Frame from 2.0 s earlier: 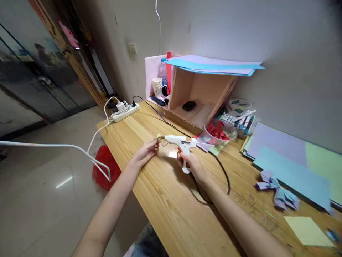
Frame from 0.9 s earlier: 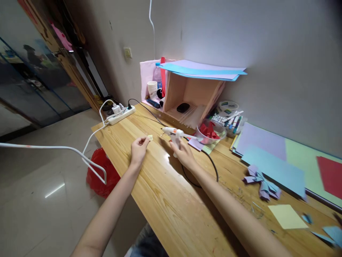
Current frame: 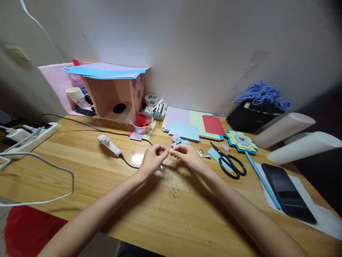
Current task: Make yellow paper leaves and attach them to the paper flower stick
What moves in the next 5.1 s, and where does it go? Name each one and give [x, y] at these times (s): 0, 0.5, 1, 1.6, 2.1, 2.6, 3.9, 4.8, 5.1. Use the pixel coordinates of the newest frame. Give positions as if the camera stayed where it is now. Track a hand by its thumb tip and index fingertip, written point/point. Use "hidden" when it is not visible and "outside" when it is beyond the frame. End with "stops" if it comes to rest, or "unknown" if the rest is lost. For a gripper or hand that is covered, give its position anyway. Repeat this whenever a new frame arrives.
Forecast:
small yellow paper piece: [169, 151] [203, 156] [208, 160] [203, 155] [205, 152] [204, 150] [202, 151] [217, 163] [215, 158]
black scissors: [226, 161] [226, 161] [226, 161] [225, 159] [234, 157] [212, 174] [210, 175] [227, 165] [220, 171]
left hand: [169, 150]/[168, 153] [202, 154]/[198, 157] [209, 159]/[205, 161] [206, 156]/[202, 156] [207, 150]/[202, 152] [203, 151]/[201, 152] [201, 153]/[196, 154] [219, 164]/[216, 164] [215, 157]/[211, 159]
right hand: [170, 152]/[172, 153] [209, 154]/[206, 159] [210, 159]/[206, 162] [228, 163]/[234, 162] [229, 156]/[227, 157] [224, 171]/[204, 178] [208, 176]/[204, 181] [216, 164]/[217, 166] [226, 162]/[206, 171]

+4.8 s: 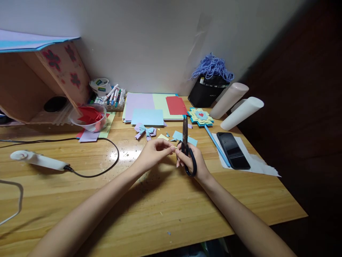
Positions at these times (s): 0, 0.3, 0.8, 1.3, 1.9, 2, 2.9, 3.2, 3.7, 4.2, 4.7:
small yellow paper piece: [176, 148] [173, 144] [165, 139] [165, 140] [164, 140] [164, 140] [167, 142] [168, 144] [174, 148] [174, 150] [175, 145]
black scissors: [185, 147] [180, 155] [175, 161] [174, 161] [174, 162] [174, 162] [189, 142] stops
left hand: [176, 149]/[175, 150] [172, 143]/[171, 145] [165, 138]/[164, 139] [165, 139]/[163, 140] [165, 139]/[164, 141] [165, 139]/[164, 140] [167, 140]/[166, 142] [169, 143]/[168, 145] [175, 149]/[175, 151] [175, 149]/[170, 144] [173, 148]/[170, 149]
right hand: [174, 150]/[177, 151] [182, 146]/[169, 159] [175, 158]/[167, 170] [179, 159]/[169, 170] [172, 164]/[169, 171] [171, 165]/[169, 171] [188, 145]/[195, 146] [189, 144]/[194, 143] [178, 149]/[176, 150] [176, 151]/[176, 152] [178, 146]/[177, 148]

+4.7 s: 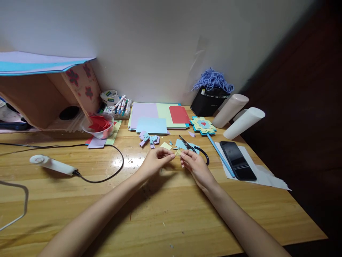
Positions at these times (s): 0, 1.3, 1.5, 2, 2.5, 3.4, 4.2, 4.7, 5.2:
white hot glue gun: [52, 164] [52, 164] [52, 164] [52, 164] [51, 167] [47, 180] [49, 179] [42, 159] [46, 167]
small yellow paper piece: [178, 153] [155, 144] [152, 145] [142, 148] [131, 151] [131, 151] [131, 151] [131, 151] hidden
blue and purple paper bow: [149, 139] [144, 140] [146, 140] [106, 162] [5, 193] [9, 202] [6, 203] outside [115, 150]
left hand: [176, 156]/[174, 156] [141, 134]/[138, 141] [142, 136]/[140, 140] [96, 164]/[99, 166] outside outside/[5, 209] outside/[2, 210] outside [96, 153]/[101, 156]
right hand: [181, 154]/[180, 156] [151, 142]/[156, 140] [152, 136]/[158, 137] [120, 152]/[125, 149] [48, 179]/[55, 176] [51, 189]/[65, 193] [53, 191]/[60, 192] [40, 171]/[46, 168] [120, 147]/[120, 144]

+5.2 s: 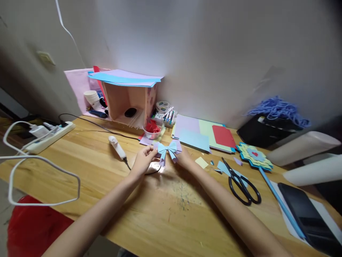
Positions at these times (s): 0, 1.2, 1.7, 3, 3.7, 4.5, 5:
small yellow paper piece: hidden [182, 146] [178, 150] [170, 155] stops
blue and purple paper bow: [167, 150] [164, 150] [163, 150] [169, 156] stops
left hand: [160, 148]/[160, 151] [161, 150]/[160, 151] [162, 151]/[161, 151] [167, 158]/[164, 158] [167, 156]/[164, 156] [168, 156]/[165, 155] [167, 157]/[166, 159]
right hand: [168, 148]/[168, 146] [183, 146]/[181, 143] [179, 148]/[179, 148] [173, 154]/[173, 154] [174, 152]/[181, 139] [172, 157]/[174, 150] [173, 158]/[169, 151]

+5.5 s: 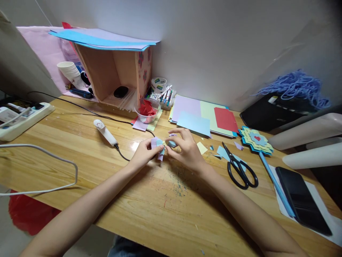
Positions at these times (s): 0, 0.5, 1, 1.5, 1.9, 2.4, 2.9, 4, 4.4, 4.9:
small yellow paper piece: [164, 144] [164, 145] [164, 145] [164, 146] [165, 150] [168, 156] [161, 142] [157, 136] stops
blue and purple paper bow: [164, 145] [163, 146] [163, 146] [163, 148] [166, 156] [168, 158] [161, 144] [157, 138] stops
left hand: [164, 146]/[161, 147] [166, 147]/[161, 149] [164, 146]/[159, 150] [167, 149]/[160, 154] [170, 157]/[162, 160] [171, 158]/[164, 162] [162, 142]/[160, 147] [157, 137]/[156, 141] stops
right hand: [168, 145]/[166, 143] [168, 147]/[165, 144] [166, 146]/[169, 135] [166, 147]/[171, 139] [163, 151]/[165, 152] [180, 129]/[183, 131] [212, 114]/[216, 116] [172, 136]/[168, 140] [179, 134]/[180, 141] [168, 143]/[170, 150]

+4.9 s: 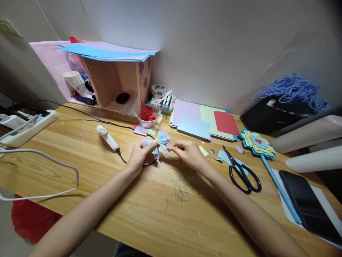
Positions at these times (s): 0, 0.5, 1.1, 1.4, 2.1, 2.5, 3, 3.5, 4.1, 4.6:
small yellow paper piece: [158, 141] [157, 141] [158, 144] hidden hidden hidden [149, 137] [146, 133] [144, 133] [151, 133]
blue and purple paper bow: [158, 143] [158, 143] [158, 146] [163, 149] [191, 171] [157, 146] [150, 139] [146, 136] [145, 134] [150, 135]
left hand: [158, 142]/[157, 144] [157, 142]/[156, 144] [160, 144]/[156, 147] [164, 152]/[163, 152] [187, 188]/[185, 189] [159, 147]/[158, 148] [151, 136]/[149, 140] [146, 134]/[146, 137] [145, 134]/[145, 136] [151, 137]/[149, 137]
right hand: [169, 147]/[170, 154] [183, 130]/[179, 136] [165, 153]/[167, 146] [169, 150]/[168, 152] [175, 146]/[175, 149] [174, 148]/[173, 147] [166, 125]/[166, 125] [145, 114]/[141, 115] [147, 110]/[145, 112] [154, 131]/[155, 134]

